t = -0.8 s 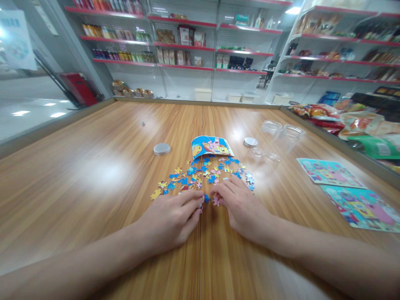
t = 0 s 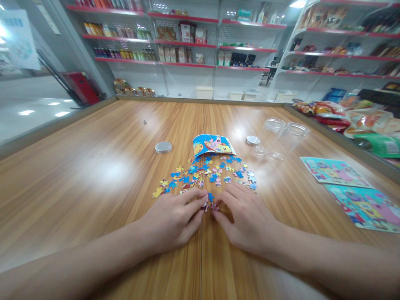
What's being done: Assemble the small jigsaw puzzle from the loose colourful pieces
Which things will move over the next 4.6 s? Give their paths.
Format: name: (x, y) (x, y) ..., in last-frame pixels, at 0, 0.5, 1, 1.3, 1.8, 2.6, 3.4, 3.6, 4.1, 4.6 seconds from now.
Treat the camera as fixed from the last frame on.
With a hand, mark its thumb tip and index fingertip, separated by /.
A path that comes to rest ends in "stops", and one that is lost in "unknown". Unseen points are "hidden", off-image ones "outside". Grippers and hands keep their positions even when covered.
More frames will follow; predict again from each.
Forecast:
small cluster of joined puzzle pieces: (208, 202) (208, 201) (207, 201) (205, 201) (209, 208) (208, 209) (212, 208) (213, 209) (213, 210) (213, 212)
pink puzzle piece: (214, 207) (224, 187) hidden hidden hidden hidden hidden hidden hidden hidden
left hand: (201, 213)/(211, 202) (201, 212)/(210, 203) (200, 210)/(209, 202) (201, 209)/(208, 198) (200, 208)/(208, 200) (196, 204)/(206, 192) (203, 234)/(213, 228) (203, 235)/(213, 230) (203, 238)/(210, 237) (203, 241)/(213, 239)
right hand: (218, 210)/(218, 209) (232, 191)/(222, 186) (220, 198)/(219, 203) (220, 197)/(219, 199) (220, 199)/(215, 200) (214, 207)/(205, 191) (221, 202)/(207, 199) stops

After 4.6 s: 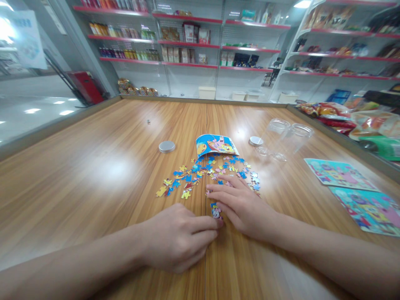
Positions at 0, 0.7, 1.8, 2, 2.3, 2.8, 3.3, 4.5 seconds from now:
left hand: (206, 241)/(217, 239) (206, 241)/(216, 240) (204, 232)/(213, 229) (202, 230)/(215, 227) (200, 231)/(216, 229) (202, 210)/(216, 197) (202, 211)/(214, 196) (202, 221)/(219, 217)
right hand: (223, 205)/(207, 199) (223, 205)/(208, 199) (227, 204)/(209, 199) (229, 205)/(214, 201) (228, 216)/(222, 220) (251, 165)/(242, 164) (251, 156)/(246, 156) (264, 164)/(254, 156)

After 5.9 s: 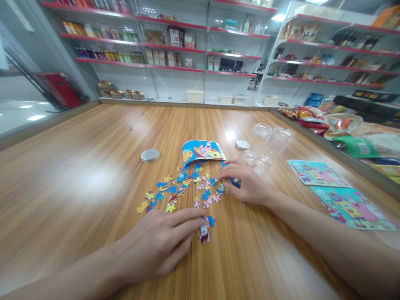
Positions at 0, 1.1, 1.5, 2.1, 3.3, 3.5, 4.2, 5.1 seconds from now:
small cluster of joined puzzle pieces: (206, 228) (206, 227) (207, 228) (205, 225) (205, 225) (205, 225) (200, 218) (197, 213)
left hand: (189, 234)/(209, 224) (189, 233)/(209, 223) (189, 234)/(209, 222) (189, 234)/(207, 220) (189, 231)/(205, 217) (189, 230)/(205, 217) (188, 229)/(203, 220) (187, 223)/(201, 213)
right hand: (226, 183)/(218, 181) (225, 199)/(214, 200) (225, 197)/(214, 201) (226, 201)/(211, 205) (220, 201)/(220, 204) (219, 198)/(211, 192) (217, 204)/(209, 196) (217, 216)/(214, 213)

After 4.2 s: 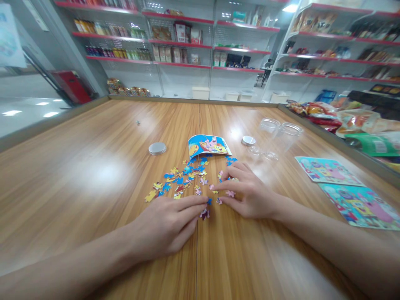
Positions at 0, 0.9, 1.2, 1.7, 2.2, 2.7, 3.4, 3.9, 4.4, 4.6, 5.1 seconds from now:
yellow and pink puzzle piece: (220, 200) (219, 206) (215, 224) (211, 220) (214, 220) (217, 218) hidden hidden hidden hidden hidden
right hand: (222, 196)/(214, 189) (222, 208)/(219, 205) (220, 219)/(212, 221) (218, 221)/(221, 220) (219, 213)/(220, 215) (221, 218)/(223, 215) (210, 227)/(214, 217) (212, 226)/(216, 219) (213, 223)/(216, 218) (213, 222)/(216, 218) (212, 223)/(217, 222)

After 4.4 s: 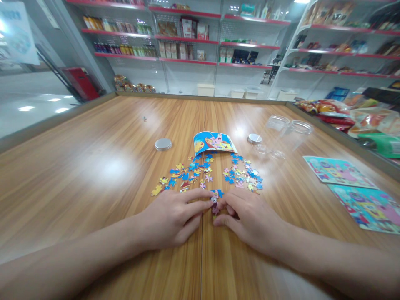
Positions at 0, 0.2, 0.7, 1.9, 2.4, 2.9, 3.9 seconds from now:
right hand: (217, 219)/(221, 214) (217, 218)/(221, 214) (216, 219)/(222, 218) (242, 249)/(250, 256) (236, 232)/(221, 231) (226, 224)/(226, 225) (220, 216)/(223, 220)

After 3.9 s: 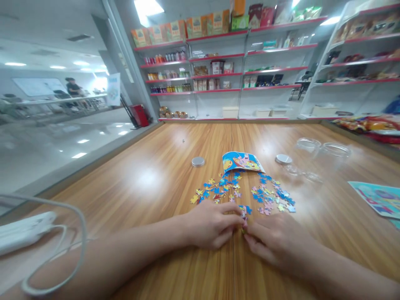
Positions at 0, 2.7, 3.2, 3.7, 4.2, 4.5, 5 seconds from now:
left hand: (233, 230)/(245, 226) (234, 234)/(239, 226) (238, 238)/(236, 229) (239, 233)/(240, 225) (232, 230)/(245, 226) (230, 226)/(243, 222) (230, 228)/(245, 229)

